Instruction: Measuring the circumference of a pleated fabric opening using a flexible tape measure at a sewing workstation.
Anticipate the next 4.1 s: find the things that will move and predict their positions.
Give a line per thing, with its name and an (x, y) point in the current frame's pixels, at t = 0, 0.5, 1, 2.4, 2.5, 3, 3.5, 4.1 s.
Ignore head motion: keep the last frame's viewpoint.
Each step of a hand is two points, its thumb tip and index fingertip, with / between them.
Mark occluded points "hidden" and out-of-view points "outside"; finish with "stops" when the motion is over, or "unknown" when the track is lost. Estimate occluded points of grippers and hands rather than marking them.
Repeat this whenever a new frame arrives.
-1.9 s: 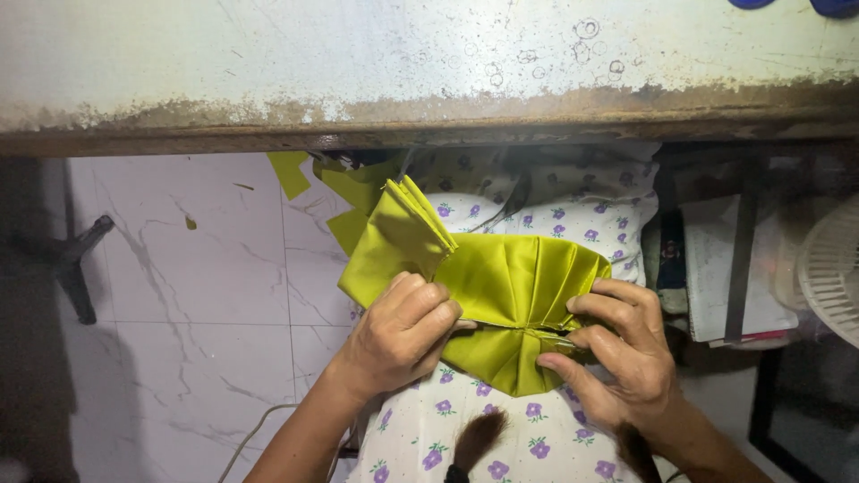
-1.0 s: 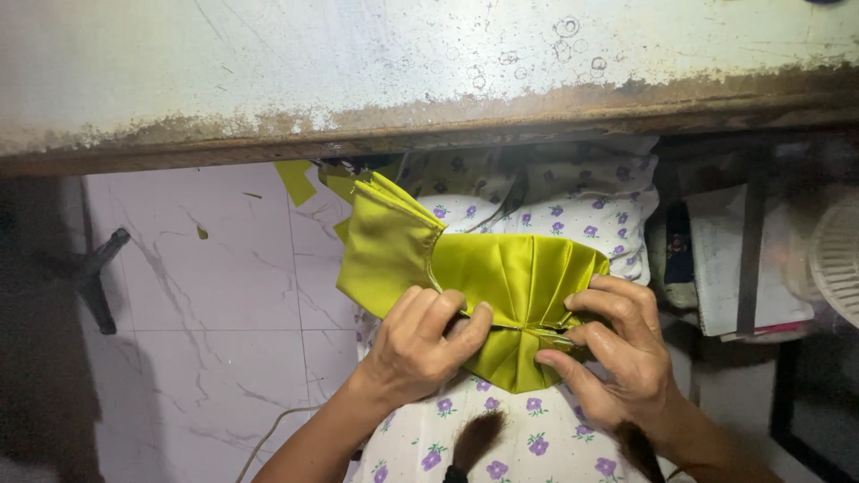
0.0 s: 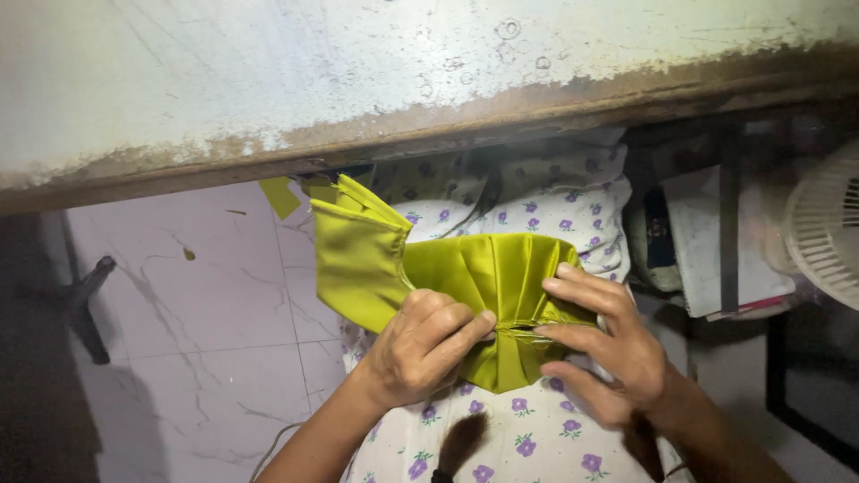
left hand: (474, 332)/(486, 315) (483, 328)/(487, 313) (488, 328)/(491, 316) (485, 329)/(488, 318) (487, 331)/(490, 320) (488, 328)/(486, 321) (489, 328)/(492, 322) (491, 321)/(494, 315)
right hand: (544, 370)/(542, 328) (569, 342)/(568, 299) (578, 346)/(573, 322) (576, 333)/(597, 347) (579, 333)/(598, 342) (569, 346)/(563, 312) (577, 342)/(585, 334) (576, 334)/(570, 307)

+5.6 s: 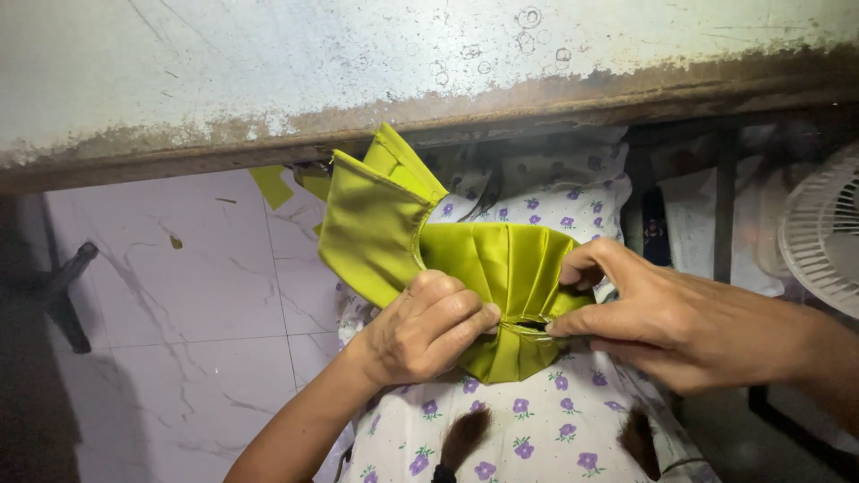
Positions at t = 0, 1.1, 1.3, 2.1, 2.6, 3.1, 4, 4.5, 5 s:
right hand: (596, 338)/(553, 325) (583, 325)/(594, 331) (587, 342)/(577, 326) (594, 321)/(601, 332) (594, 328)/(594, 338) (562, 356)/(589, 341) (559, 354)/(583, 331) (562, 352)/(581, 319) (567, 346)/(585, 314)

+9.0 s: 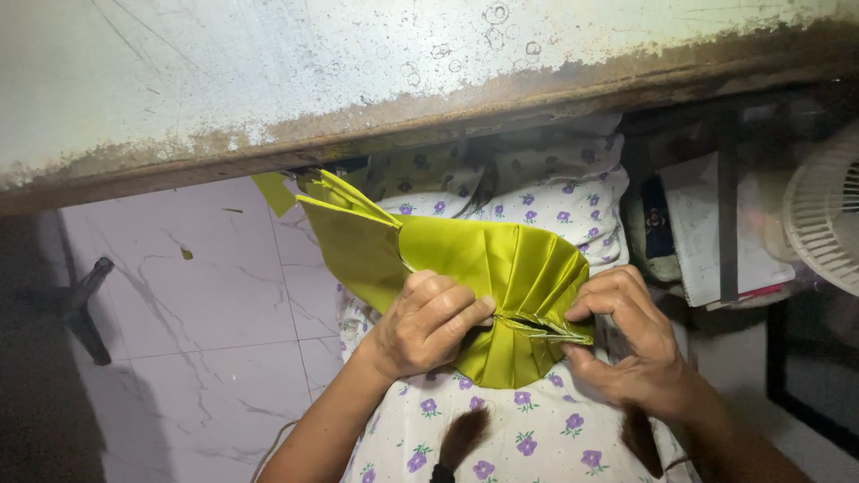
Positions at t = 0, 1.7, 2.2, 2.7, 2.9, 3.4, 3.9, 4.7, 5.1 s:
lime-green pleated fabric sleeve: (454, 266) (232, 382) outside outside outside outside (285, 8) outside outside
pink tape measure: hidden hidden outside outside outside (560, 211) (525, 331) (350, 142) (289, 49)
left hand: (478, 312)/(485, 302) outside/(357, 453) (401, 129)/(372, 66) (718, 303)/(746, 208) (649, 341)/(651, 337) (251, 470)/(288, 441) (236, 91)/outside (189, 99)/(188, 56) (194, 94)/(217, 103)
right hand: (566, 340)/(573, 315) outside/(524, 482) outside outside/(858, 137) outside (637, 219)/(617, 168) (292, 114)/(300, 128) (231, 86)/(208, 78) (238, 84)/(192, 57)

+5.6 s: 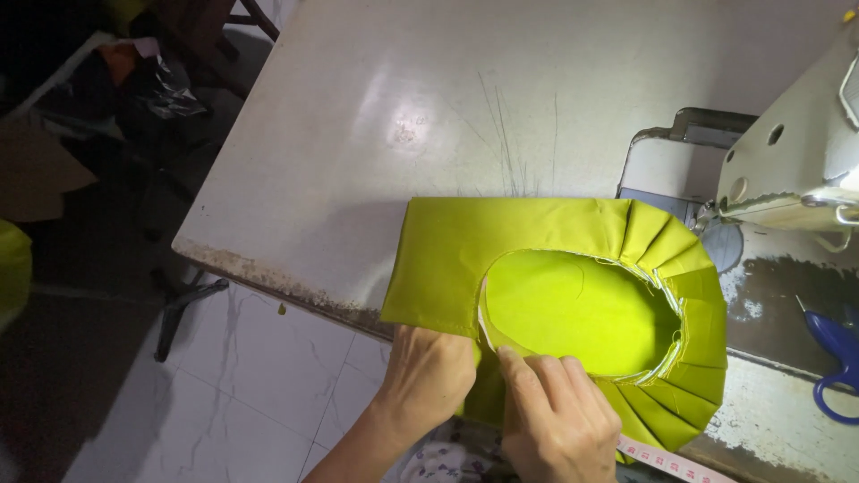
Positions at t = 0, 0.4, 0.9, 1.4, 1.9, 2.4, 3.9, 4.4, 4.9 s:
lime-green pleated fabric sleeve: (553, 322) (552, 325) (550, 322) (553, 320) (553, 320) (556, 320) (563, 327) (539, 305) (535, 305)
pink tape measure: (651, 455) (646, 461) (643, 455) (639, 441) (640, 439) (644, 439) (639, 468) (617, 425) (604, 425)
left hand: (453, 334)/(455, 358) (459, 320)/(472, 307) (474, 313)/(483, 265) (472, 312)/(481, 265) (476, 304)/(482, 265) (477, 311)/(482, 263) (460, 308)/(458, 309) (439, 284)/(442, 287) (437, 281)/(449, 279)
right hand: (520, 366)/(502, 349) (520, 362)/(501, 343) (531, 367)/(492, 337) (525, 363)/(488, 334) (532, 369)/(491, 332) (524, 358)/(493, 332) (477, 380)/(471, 368) (458, 377)/(450, 344) (460, 375)/(451, 337)

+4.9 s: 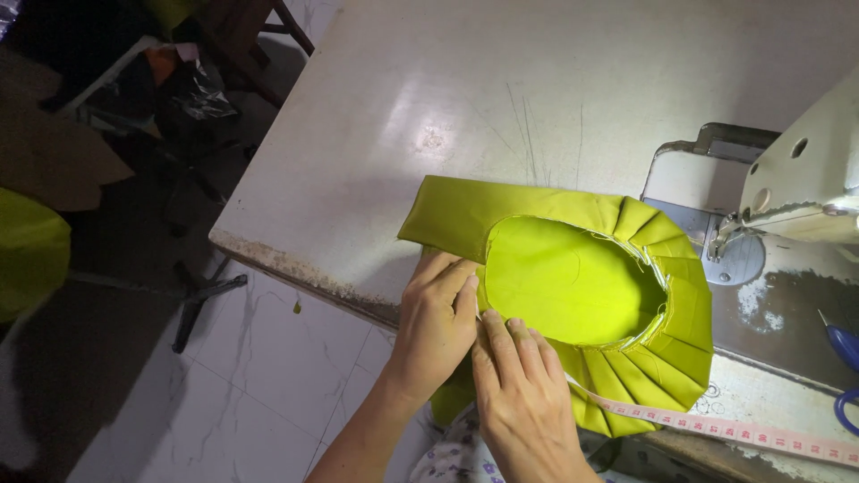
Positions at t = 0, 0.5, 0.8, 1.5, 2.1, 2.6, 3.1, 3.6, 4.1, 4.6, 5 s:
lime-green pleated fabric sleeve: (561, 302) (562, 302) (563, 302) (562, 302) (562, 302) (563, 300) (562, 300) (562, 302) (559, 301) (551, 304) (540, 300)
pink tape measure: (631, 411) (634, 406) (634, 406) (629, 403) (630, 403) (632, 410) (632, 408) (633, 410) (637, 409) (645, 413) (662, 437)
left hand: (467, 274)/(478, 274) (469, 276)/(465, 296) (471, 275)/(480, 267) (478, 285)/(463, 316) (472, 283)/(455, 310) (472, 286)/(459, 313) (471, 280)/(459, 307) (482, 281)/(471, 305) (491, 312)/(494, 325) (481, 311)/(487, 326) (462, 317)/(479, 327)
right hand: (486, 365)/(478, 329) (484, 356)/(480, 328) (486, 357)/(482, 326) (499, 347)/(481, 318) (504, 353)/(486, 317) (505, 351)/(495, 321) (509, 350)/(488, 323) (510, 352)/(494, 331) (507, 357)/(496, 340) (500, 354)/(492, 335) (525, 363)/(522, 344)

